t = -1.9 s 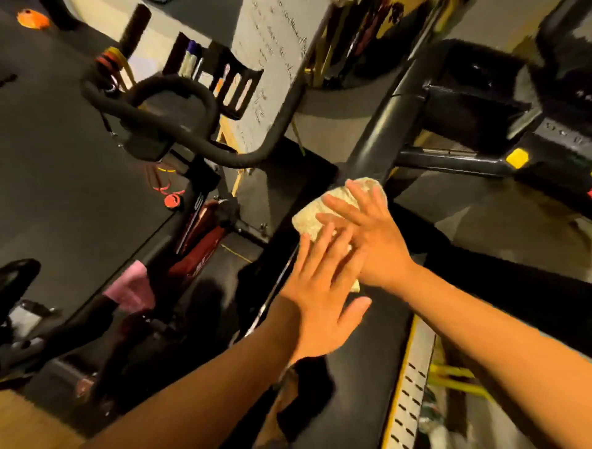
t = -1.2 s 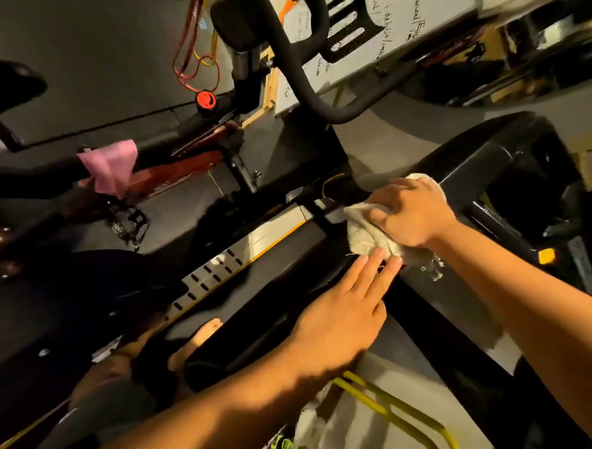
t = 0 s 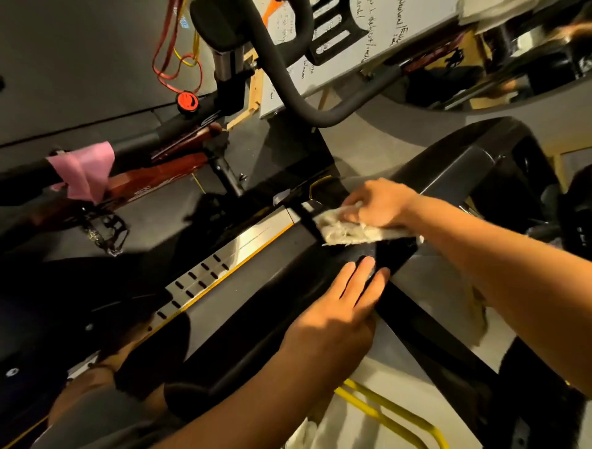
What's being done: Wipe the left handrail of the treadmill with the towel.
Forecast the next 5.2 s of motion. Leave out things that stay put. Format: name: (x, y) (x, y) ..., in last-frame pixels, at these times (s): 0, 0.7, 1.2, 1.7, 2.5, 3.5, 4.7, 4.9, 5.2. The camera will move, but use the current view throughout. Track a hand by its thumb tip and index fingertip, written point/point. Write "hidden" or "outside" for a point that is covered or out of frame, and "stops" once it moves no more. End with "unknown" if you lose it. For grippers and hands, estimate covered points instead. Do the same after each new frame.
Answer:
off-white frayed towel: (359, 225) (401, 181) (437, 192) (367, 277) (381, 252) (418, 220) (384, 243) (432, 225) (467, 187)
left hand: (357, 315)/(354, 305) (356, 321)/(363, 295) (358, 339)/(373, 282) (376, 307)/(408, 258) (447, 269)/(453, 227) (445, 264)/(453, 223) (443, 260)/(455, 223) (454, 258)/(448, 219) (455, 264)/(460, 215)
right hand: (337, 214)/(340, 212) (394, 170)/(394, 175) (447, 201)/(443, 186) (359, 281)/(353, 269) (383, 251)/(378, 241) (429, 224)/(424, 218) (390, 245)/(382, 242) (426, 232)/(431, 224) (464, 193)/(478, 188)

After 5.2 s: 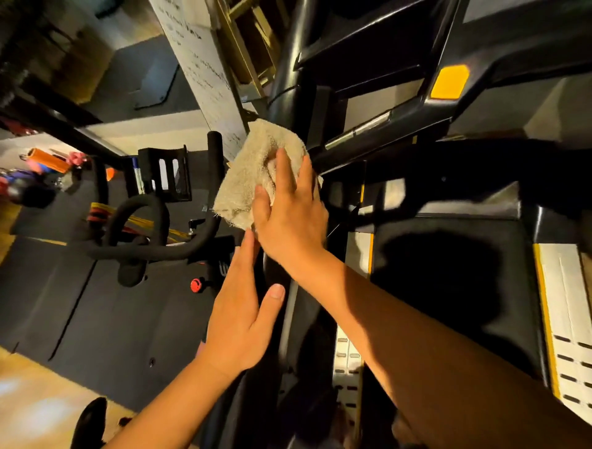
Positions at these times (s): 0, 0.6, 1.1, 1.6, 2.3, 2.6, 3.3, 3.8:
off-white frayed towel: (262, 174) (272, 151) (238, 212) (253, 187) (270, 247) (240, 226) (235, 225) (239, 169)
left hand: (281, 281)/(250, 229) (266, 279)/(255, 249) (268, 282)/(260, 259) (286, 290)/(253, 239) (246, 268)/(271, 254) (244, 272)/(266, 246) (220, 208)/(218, 193) (238, 175)/(244, 166)
right hand: (261, 187)/(284, 148) (262, 148)/(265, 131) (231, 219)/(228, 207) (229, 200)/(250, 192) (252, 271)/(277, 260) (223, 237)/(247, 229) (227, 229)/(246, 230) (250, 204)/(235, 171)

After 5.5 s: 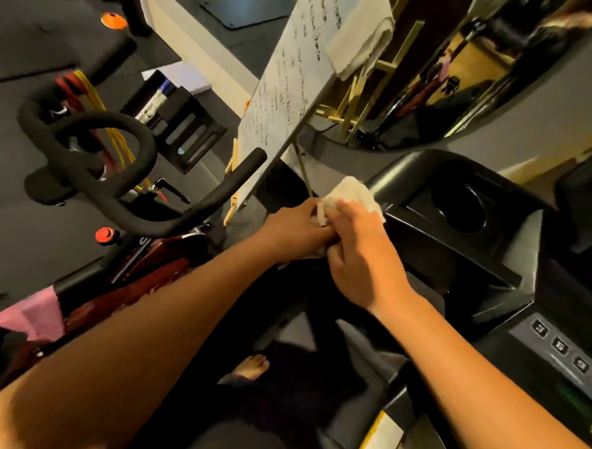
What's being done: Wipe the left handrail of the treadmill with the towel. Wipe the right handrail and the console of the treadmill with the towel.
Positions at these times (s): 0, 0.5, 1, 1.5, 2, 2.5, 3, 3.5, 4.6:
off-white frayed towel: (347, 208) (309, 235) (281, 253) (369, 180) (324, 222) (347, 198) (398, 176) (367, 184) (371, 170)
right hand: (327, 248)/(319, 220) (273, 252)/(271, 232) (316, 219)/(311, 226) (329, 212)/(329, 229) (322, 208)/(335, 247) (324, 215)/(336, 235) (330, 203)/(325, 203) (361, 180)/(355, 171) (355, 182)/(362, 175)

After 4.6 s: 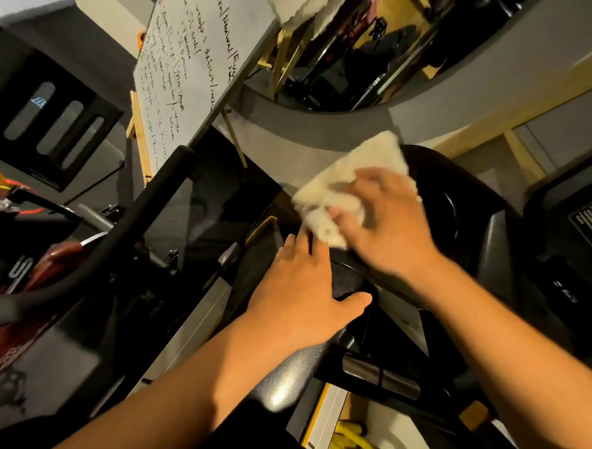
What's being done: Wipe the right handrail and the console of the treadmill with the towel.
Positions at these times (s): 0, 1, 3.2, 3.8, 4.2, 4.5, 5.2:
off-white frayed towel: (353, 190) (311, 201) (347, 177) (442, 169) (441, 232) (424, 205) (456, 201)
left hand: (372, 290)/(326, 210) (354, 302)/(327, 248) (415, 204)/(398, 189) (412, 202)/(396, 181) (426, 215)/(401, 188) (423, 211)/(396, 184) (420, 215)/(402, 182)
right hand: (337, 208)/(339, 192) (303, 201)/(314, 196) (350, 184)/(350, 178) (425, 194)/(434, 178) (446, 255)/(435, 231) (412, 226)/(411, 216) (458, 196)/(456, 187)

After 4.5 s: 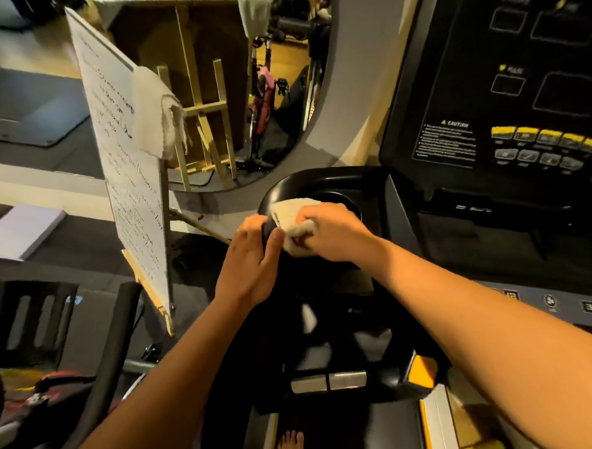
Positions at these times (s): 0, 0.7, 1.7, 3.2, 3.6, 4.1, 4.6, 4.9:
off-white frayed towel: (298, 222) (341, 197) (329, 220) (331, 223) (328, 219) (383, 234) (319, 196) (310, 210)
left hand: (281, 233)/(271, 219) (288, 234)/(277, 214) (288, 232)/(274, 215) (281, 232)/(274, 216) (281, 231)/(275, 218) (281, 234)/(277, 226) (306, 195)/(309, 130) (284, 228)/(301, 216)
right hand: (299, 242)/(295, 235) (335, 194)/(337, 186) (340, 232)/(343, 242) (328, 218)/(330, 219) (335, 226)/(322, 227) (352, 234)/(359, 228) (342, 165)/(338, 157) (370, 241)/(368, 237)

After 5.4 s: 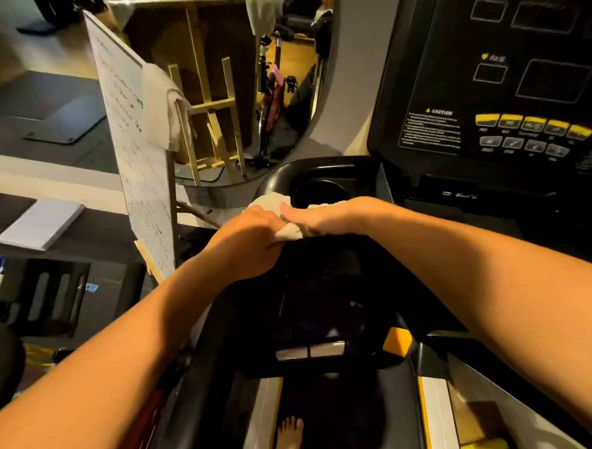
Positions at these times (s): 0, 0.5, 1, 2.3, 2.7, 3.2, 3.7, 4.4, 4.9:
off-white frayed towel: (289, 217) (316, 215) (289, 342) (375, 306) (324, 340) (252, 280) (339, 247) (413, 218) (424, 222)
left hand: (284, 234)/(296, 232) (322, 234)/(320, 239) (307, 395)/(311, 338) (391, 329)/(370, 318) (352, 375)/(337, 364) (247, 317)/(265, 266) (380, 268)/(380, 226) (467, 231)/(452, 219) (471, 235)/(450, 212)
right hand: (277, 208)/(284, 221) (362, 239)/(373, 242) (317, 326)/(347, 341) (386, 276)/(361, 278) (349, 328)/(343, 334) (310, 257)/(296, 255) (408, 243)/(402, 243) (491, 243)/(494, 242) (476, 229)/(452, 218)

